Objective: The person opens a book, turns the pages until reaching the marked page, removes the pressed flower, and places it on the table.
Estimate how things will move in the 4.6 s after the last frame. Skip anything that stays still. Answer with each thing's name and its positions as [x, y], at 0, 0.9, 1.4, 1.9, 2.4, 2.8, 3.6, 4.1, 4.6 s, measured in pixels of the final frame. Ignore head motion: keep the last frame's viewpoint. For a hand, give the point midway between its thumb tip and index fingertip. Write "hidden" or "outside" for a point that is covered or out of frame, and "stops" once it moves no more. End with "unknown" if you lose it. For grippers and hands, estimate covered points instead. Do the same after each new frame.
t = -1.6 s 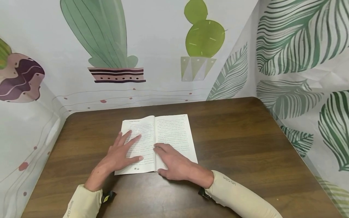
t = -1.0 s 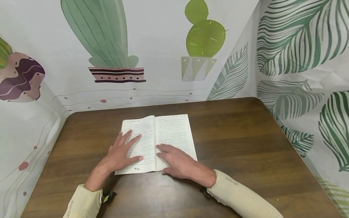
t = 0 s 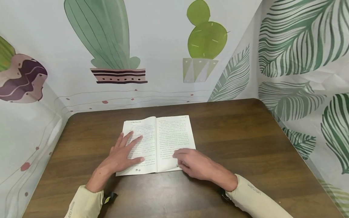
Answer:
right hand: [183, 166] [192, 151] [169, 157] [156, 161] [154, 163] [155, 165] [164, 167] [180, 164] [195, 160]

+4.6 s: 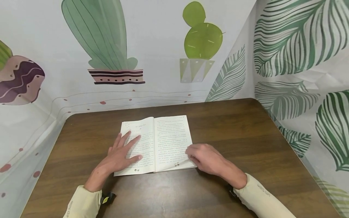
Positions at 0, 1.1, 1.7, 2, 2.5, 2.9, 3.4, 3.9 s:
left hand: [141, 147] [137, 139] [116, 126] [119, 125] [141, 145] [142, 145] unknown
right hand: [193, 159] [164, 149] [153, 156] [152, 160] [155, 160] [159, 166] [168, 170] [177, 166]

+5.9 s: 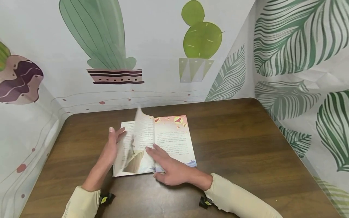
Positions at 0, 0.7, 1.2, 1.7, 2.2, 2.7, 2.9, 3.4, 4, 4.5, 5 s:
left hand: [119, 129] [138, 143] [139, 146] [138, 146] [138, 146] [138, 146] [137, 142] [116, 128] [136, 140] [139, 145] [138, 145]
right hand: [152, 162] [153, 163] [166, 164] [184, 162] [195, 154] [176, 151] [167, 154] [154, 159] [150, 160] [156, 162] [164, 168]

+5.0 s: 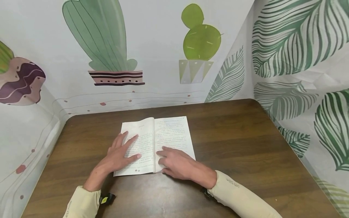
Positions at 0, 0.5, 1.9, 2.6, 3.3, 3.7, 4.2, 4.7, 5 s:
left hand: [139, 145] [139, 145] [130, 134] [126, 132] [138, 145] stops
right hand: [164, 169] [183, 163] [154, 159] [149, 160] [158, 163] [162, 167] [176, 167] [193, 159] [193, 157]

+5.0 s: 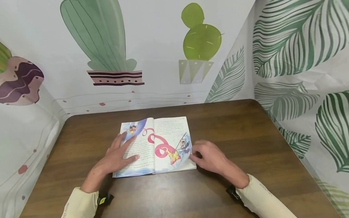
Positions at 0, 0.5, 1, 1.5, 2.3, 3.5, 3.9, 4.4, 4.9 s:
left hand: [137, 146] [137, 147] [115, 131] [130, 137] [137, 145] unknown
right hand: [192, 158] [165, 158] [151, 164] [145, 166] [151, 162] [160, 168] [170, 166] [185, 161] [196, 158]

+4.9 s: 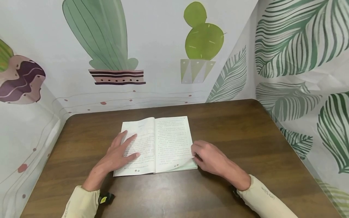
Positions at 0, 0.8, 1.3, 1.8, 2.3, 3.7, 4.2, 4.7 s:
left hand: [138, 145] [125, 129] [113, 126] [134, 142] stops
right hand: [197, 158] [159, 164] [153, 164] [158, 160] [160, 167] [187, 165] [198, 159] [173, 157]

